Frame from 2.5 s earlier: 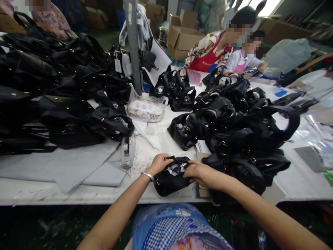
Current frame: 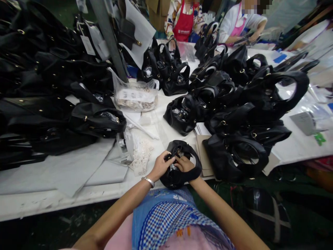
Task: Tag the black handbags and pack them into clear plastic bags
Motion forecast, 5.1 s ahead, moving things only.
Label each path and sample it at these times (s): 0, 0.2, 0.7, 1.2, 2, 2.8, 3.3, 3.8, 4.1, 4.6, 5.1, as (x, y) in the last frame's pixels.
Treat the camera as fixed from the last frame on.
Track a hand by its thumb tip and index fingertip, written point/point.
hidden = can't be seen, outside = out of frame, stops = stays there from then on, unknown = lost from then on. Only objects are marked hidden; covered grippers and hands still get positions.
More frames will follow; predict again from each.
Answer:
small black handbag: (180, 165) (176, 165) (175, 164) (183, 152) (181, 153) (181, 148) (179, 146) (176, 147) (179, 146) stops
white paper hang tag: hidden hidden hidden hidden (136, 168) (134, 169) (134, 171) (135, 171) (137, 180) (155, 185) (163, 169)
left hand: (175, 158)/(172, 159) (176, 160)/(174, 160) (166, 155)/(166, 149) (173, 173)/(173, 162) (140, 171)/(132, 161) (135, 173)/(134, 166) (137, 176)/(137, 168) (137, 176)/(138, 169) (141, 181)/(143, 173) (149, 182)/(154, 174) (161, 169)/(163, 169)
right hand: (175, 162)/(172, 157) (170, 159)/(167, 158) (182, 171)/(180, 164) (203, 146)/(198, 145) (164, 178)/(160, 176) (202, 133)/(192, 133) (196, 144)/(192, 142) (189, 141)/(188, 140) (158, 168)/(152, 171) (153, 168)/(151, 165) (167, 171)/(166, 170)

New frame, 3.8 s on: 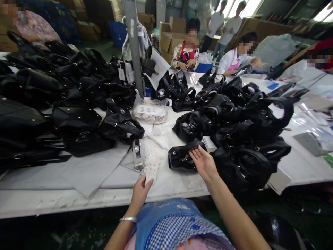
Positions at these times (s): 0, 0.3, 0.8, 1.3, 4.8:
white paper hang tag: (150, 174) (153, 181) (171, 185) (177, 171) (180, 161)
left hand: (153, 179)/(152, 173) (158, 181)/(158, 176) (165, 182)/(169, 178) (176, 171)/(177, 172) (182, 158)/(179, 156)
right hand: (200, 148)/(199, 147) (174, 169)/(168, 173) (171, 168)/(168, 167) (182, 173)/(180, 172) (186, 161)/(183, 158)

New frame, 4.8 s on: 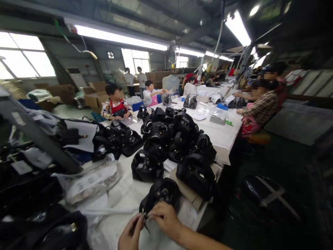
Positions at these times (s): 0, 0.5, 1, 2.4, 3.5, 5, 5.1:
white paper hang tag: (145, 222) (145, 220) (145, 216) (142, 221) (143, 222) (164, 206) (164, 202)
left hand: (144, 217)/(143, 214) (144, 218)/(146, 218) (143, 218)/(146, 215) (143, 223)/(145, 211) (143, 224)/(145, 213) (156, 216)/(160, 215) (156, 215)/(159, 213)
right hand: (151, 215)/(147, 216) (150, 212)/(149, 211) (147, 214)/(147, 213) (147, 218)/(146, 216) (148, 219)/(145, 217) (166, 212)/(166, 206) (167, 204)/(167, 202)

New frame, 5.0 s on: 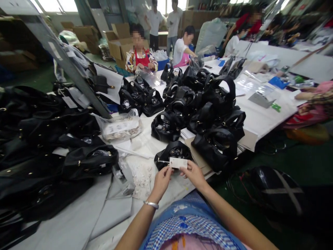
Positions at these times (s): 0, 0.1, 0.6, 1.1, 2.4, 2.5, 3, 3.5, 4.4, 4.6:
white paper hang tag: (178, 163) (179, 160) (181, 157) (181, 159) (179, 157) (179, 156) (179, 158) (178, 156) hidden hidden
left hand: (171, 168)/(174, 168) (171, 167)/(173, 166) (176, 164)/(180, 158) (177, 164)/(177, 163) (181, 165)/(179, 159) (180, 165)/(179, 160) (179, 162)/(177, 161) (178, 166)/(178, 157) (175, 157)/(174, 156) (175, 160)/(176, 158)
right hand: (180, 168)/(179, 164) (181, 163)/(181, 161) (182, 162)/(180, 158) unknown

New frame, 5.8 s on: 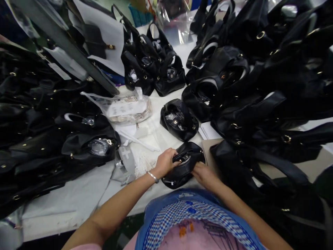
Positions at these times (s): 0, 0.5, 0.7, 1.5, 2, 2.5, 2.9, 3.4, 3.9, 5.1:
left hand: (179, 162)/(177, 158) (179, 161)/(178, 158) (180, 163)/(180, 161) (177, 164)/(181, 161) (177, 161)/(178, 154) (178, 160)/(179, 159) (184, 165)/(179, 160) (184, 170)/(181, 163) (182, 167)/(183, 162) unknown
right hand: (190, 170)/(187, 171) (193, 170)/(185, 166) (192, 172)/(184, 165) (188, 166)/(184, 162) (193, 175)/(189, 170) (186, 174)/(185, 166) (184, 168)/(184, 164) (185, 167)/(185, 166) (200, 174)/(197, 169) (194, 158)/(197, 150)

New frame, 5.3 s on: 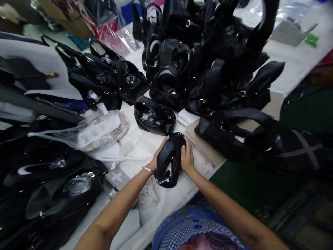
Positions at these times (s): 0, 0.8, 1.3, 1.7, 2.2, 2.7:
small black handbag: (170, 160) (173, 164) (171, 168) (171, 168) (173, 172) (171, 178)
white handle wrap strip: (125, 158) (125, 158) (138, 162) (139, 151) (145, 155) (159, 171)
right hand: (184, 147)/(185, 138) (172, 182)/(171, 178) (201, 204)/(190, 203) (198, 202)/(188, 196) (174, 169)/(166, 167) (167, 178)/(169, 173)

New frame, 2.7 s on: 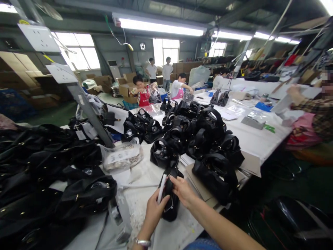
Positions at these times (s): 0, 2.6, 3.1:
small black handbag: (170, 194) (173, 117) (169, 116)
white handle wrap strip: (162, 188) (171, 112) (169, 112)
right hand: (170, 176)/(171, 179) (175, 107)/(174, 107) (155, 123)/(151, 120)

